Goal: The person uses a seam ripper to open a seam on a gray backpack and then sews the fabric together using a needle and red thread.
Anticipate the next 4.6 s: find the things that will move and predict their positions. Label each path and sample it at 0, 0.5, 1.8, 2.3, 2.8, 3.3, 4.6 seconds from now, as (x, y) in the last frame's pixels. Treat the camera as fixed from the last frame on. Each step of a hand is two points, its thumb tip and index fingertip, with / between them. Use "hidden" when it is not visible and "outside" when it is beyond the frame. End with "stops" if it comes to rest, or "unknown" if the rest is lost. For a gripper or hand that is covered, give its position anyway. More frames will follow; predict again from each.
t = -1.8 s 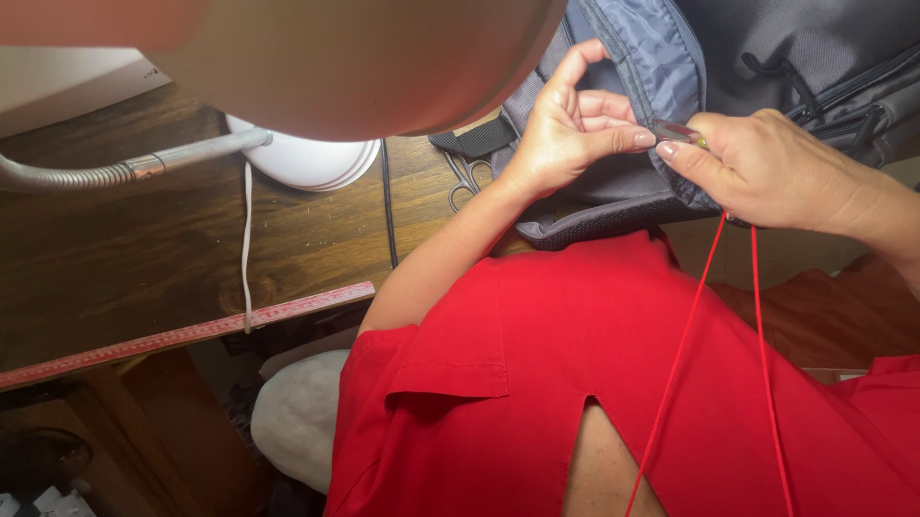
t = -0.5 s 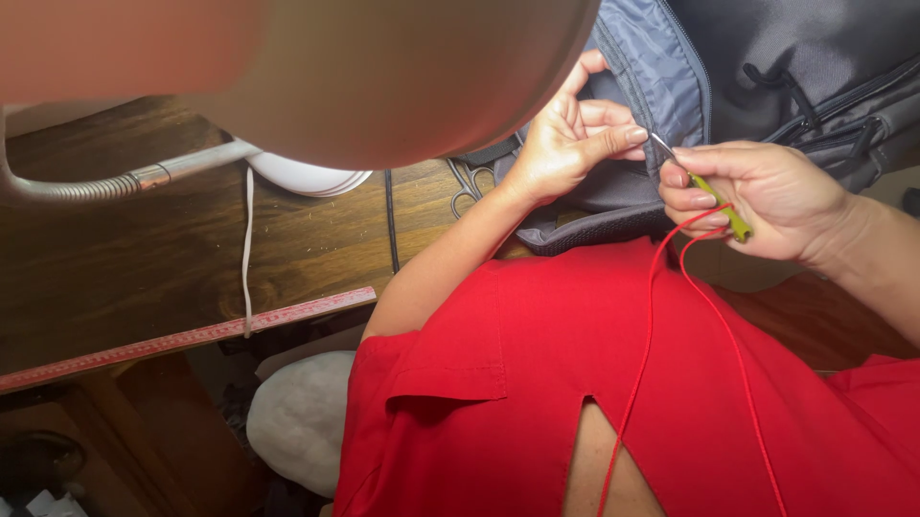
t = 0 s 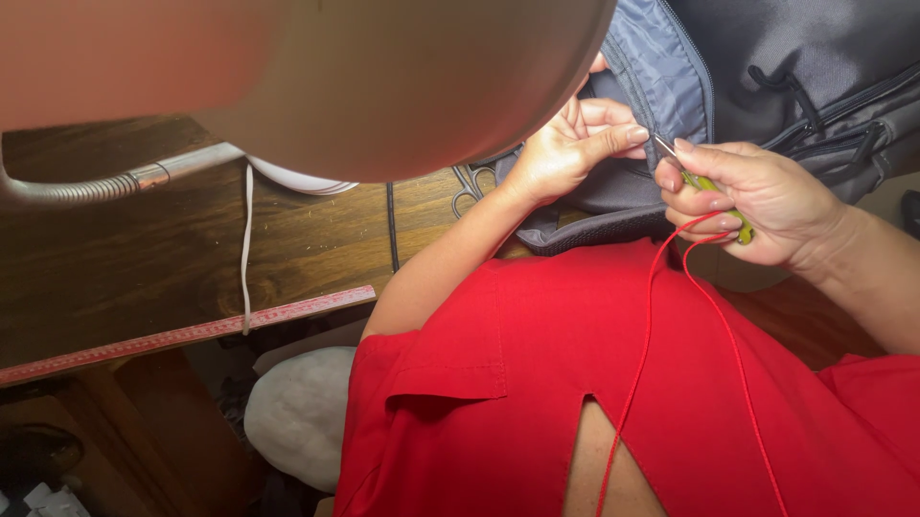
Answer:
gray backpack: (750, 86) (751, 86) (744, 40) (771, 62) (748, 79) (751, 62) (755, 94)
thread snips with yellow-green handle: (700, 182) (700, 178) (773, 125) (708, 131) (690, 152) (727, 131) (691, 176)
left hand: (638, 135)/(611, 63) (639, 132)/(614, 67) (636, 129)/(623, 90) (639, 138)/(629, 148) (618, 151)/(613, 163) stops
right hand: (676, 150)/(671, 185) (678, 142)/(677, 186) (685, 130)/(723, 85) (657, 120)/(678, 123) (645, 134)/(675, 139) (689, 119)/(716, 106) (676, 163)/(665, 182)

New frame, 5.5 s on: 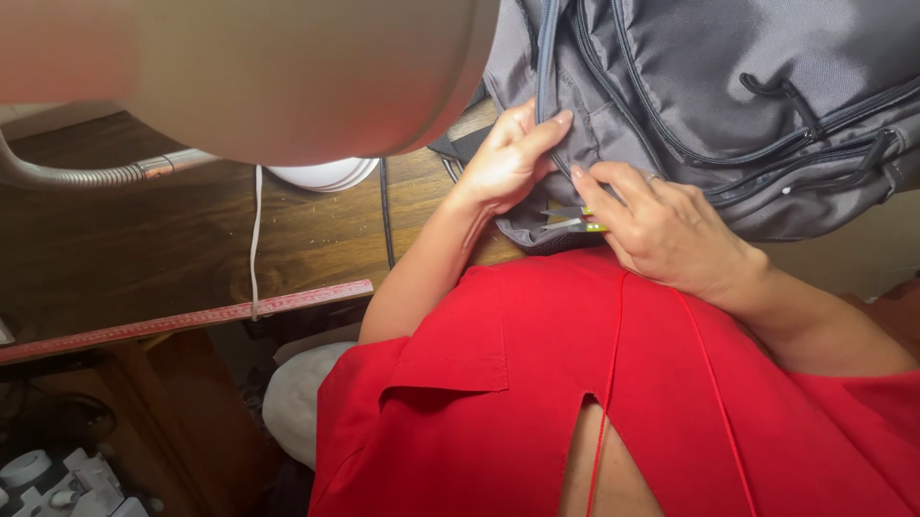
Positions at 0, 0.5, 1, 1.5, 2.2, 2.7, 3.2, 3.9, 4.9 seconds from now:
gray backpack: (712, 93) (706, 92) (703, 92) (706, 75) (706, 67) (710, 78) (718, 81) (683, 99) (684, 100)
thread snips with yellow-green handle: (591, 223) (629, 211) (665, 180) (658, 130) (681, 114) (685, 138) (698, 122) (667, 195) (651, 195)
left hand: (571, 116)/(579, 120) (572, 109)/(582, 108) (612, 137)/(564, 145) (615, 134)/(626, 136) (614, 121)/(582, 154) (626, 131)/(573, 150) (627, 138)/(568, 151) (617, 141)/(619, 158) (607, 146)/(592, 156)
right hand: (616, 209)/(579, 174) (621, 193)/(608, 178) (645, 165)/(642, 152) (622, 124)/(633, 126) (643, 116)/(656, 124) (654, 124)/(657, 126) (655, 122)/(662, 130) (665, 159)/(641, 192) (636, 158)/(627, 194)

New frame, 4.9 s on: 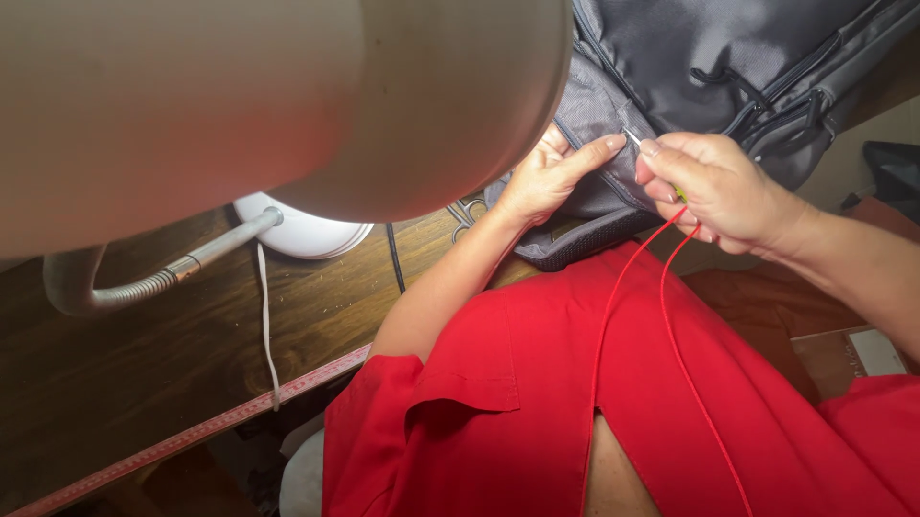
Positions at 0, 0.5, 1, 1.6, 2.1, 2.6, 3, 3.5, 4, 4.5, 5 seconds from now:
gray backpack: (683, 83) (689, 80) (662, 84) (670, 92) (674, 70) (662, 79) (661, 73) (677, 68) (669, 82) (670, 80) (657, 89)
thread snips with yellow-green handle: (667, 175) (675, 173) (644, 172) (645, 159) (653, 119) (674, 120) (677, 128) (675, 127) (667, 168) (663, 168) (646, 158)
left hand: (620, 140)/(606, 152) (625, 142)/(589, 165) (584, 143)/(589, 139) (610, 135)/(562, 164) (608, 131)/(614, 139) (608, 140)/(601, 115) (611, 138)/(609, 124) (626, 127)/(594, 158) (621, 125)/(558, 158) (619, 127)/(558, 155) (610, 126)/(606, 146)
right hand: (645, 145)/(643, 181) (653, 147)/(646, 180) (637, 153)/(625, 168) (633, 152)/(648, 183) (627, 112)/(641, 116) (635, 109)/(651, 120) (645, 103)/(667, 124) (637, 108)/(654, 123) (681, 140)/(638, 165) (671, 137)/(639, 182) (657, 140)/(628, 184)

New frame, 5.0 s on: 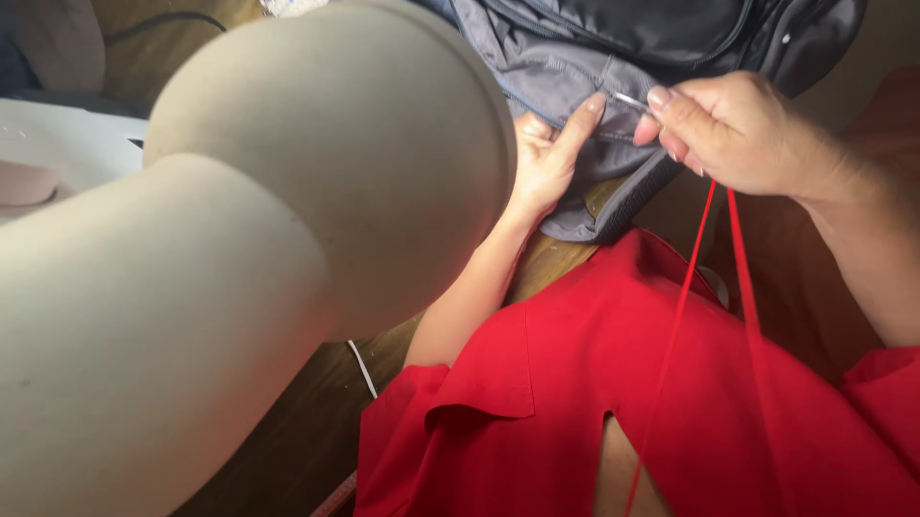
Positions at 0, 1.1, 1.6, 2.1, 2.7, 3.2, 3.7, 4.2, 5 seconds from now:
gray backpack: (632, 43) (625, 54) (626, 53) (622, 49) (624, 42) (620, 36) (625, 30) (624, 29) (638, 2)
thread snips with yellow-green handle: (650, 111) (627, 108) (634, 120) (622, 103) (619, 102) (623, 103) (621, 99) (615, 100) (614, 73)
left hand: (598, 98)/(603, 118) (594, 103)/(583, 140) (600, 106)/(562, 149) (599, 104)/(569, 145) (601, 104)/(570, 145) (592, 98)/(586, 129) (589, 97)/(573, 135) (592, 99)/(581, 134) (579, 102)/(550, 151)
right hand: (653, 90)/(642, 142) (634, 95)/(631, 143) (639, 109)/(641, 158) (626, 90)/(625, 148) (620, 91)/(623, 145) (625, 92)/(620, 147) (625, 84)/(623, 141) (616, 89)/(626, 143) (594, 76)/(609, 67)

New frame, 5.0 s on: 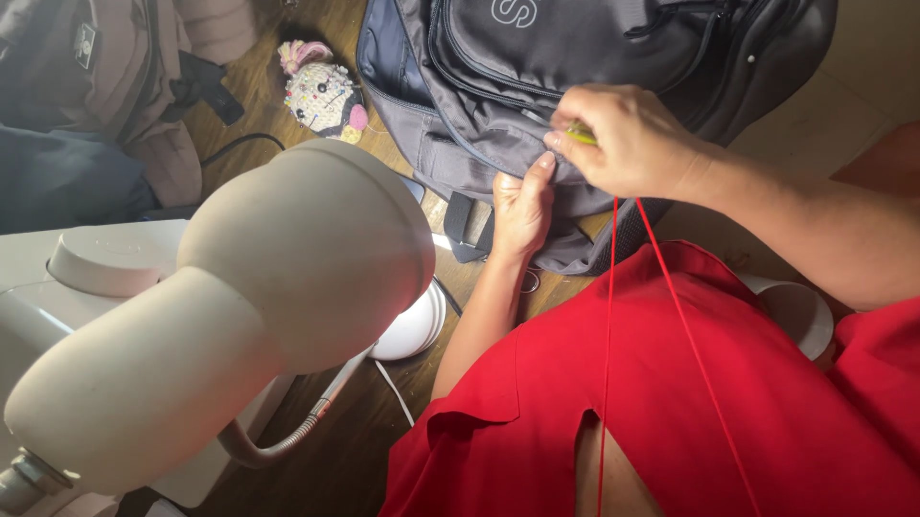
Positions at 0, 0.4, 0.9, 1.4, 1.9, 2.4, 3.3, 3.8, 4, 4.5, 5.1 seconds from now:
gray backpack: (582, 72) (579, 75) (579, 80) (566, 100) (566, 102) (570, 99) (570, 90) (573, 79) (574, 77) (573, 73) (570, 95)
thread snips with yellow-green handle: (572, 131) (579, 146) (591, 139) (569, 161) (578, 149) (573, 151) (575, 150) (570, 137) (573, 138) (588, 151) (620, 126)
left hand: (550, 158)/(532, 202) (544, 141)/(550, 139) (552, 150)/(557, 168) (549, 155)/(558, 163) (546, 156)/(554, 163) (547, 156)/(555, 153) (548, 156)/(553, 168) (546, 164)/(551, 162) (548, 153)/(556, 152) (549, 150)/(552, 148) (550, 154)/(559, 164)
right hand: (555, 137)/(568, 127) (565, 148)/(569, 143) (572, 133)/(578, 124) (581, 144)/(596, 178) (581, 137)/(597, 169) (578, 146)/(608, 161) (573, 141)/(588, 175) (544, 150)/(560, 136) (556, 144)/(563, 142) (566, 147)/(574, 143) (603, 135)/(591, 145)

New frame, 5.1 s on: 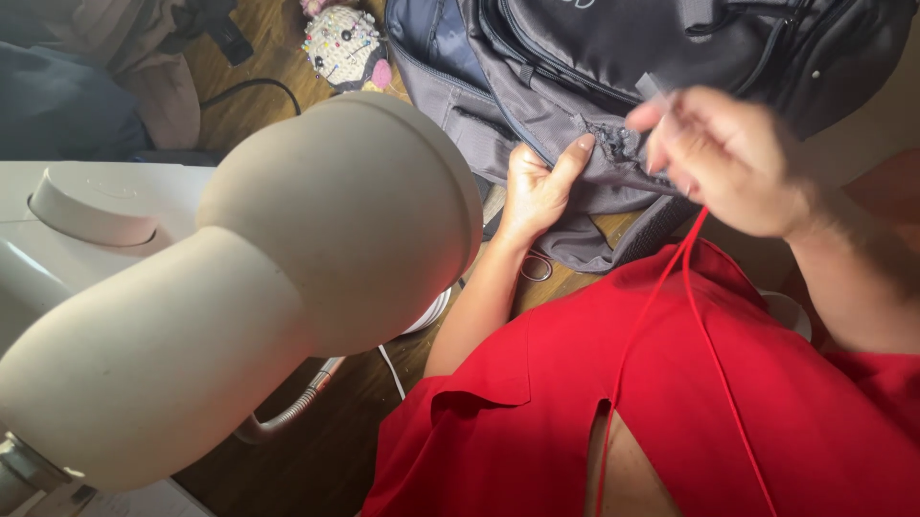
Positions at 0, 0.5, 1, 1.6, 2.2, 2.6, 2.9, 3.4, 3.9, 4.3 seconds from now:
gray backpack: (618, 78) (620, 76) (621, 72) (625, 56) (627, 58) (625, 57) (631, 58) stops
thread snips with yellow-green handle: (673, 118) (625, 135) (615, 132) (611, 134) (617, 139) (650, 129) (617, 142) (645, 142) (622, 132) (624, 127)
left hand: (587, 139)/(594, 151) (585, 140)/(595, 149) (583, 141)/(585, 151) (574, 143)/(582, 145) (568, 146)/(577, 148) (571, 136)/(580, 129) (572, 143)/(581, 130) (599, 137)/(603, 145) (588, 133)/(596, 140) (589, 140)/(589, 145)
right hand: (655, 126)/(636, 135) (630, 129)/(642, 177) (617, 127)/(625, 174) (612, 132)/(621, 171) (619, 138)/(622, 177) (618, 128)/(637, 143) (597, 143)/(601, 138) (620, 135)/(629, 140) (599, 131)/(607, 121) (599, 136)/(615, 141)

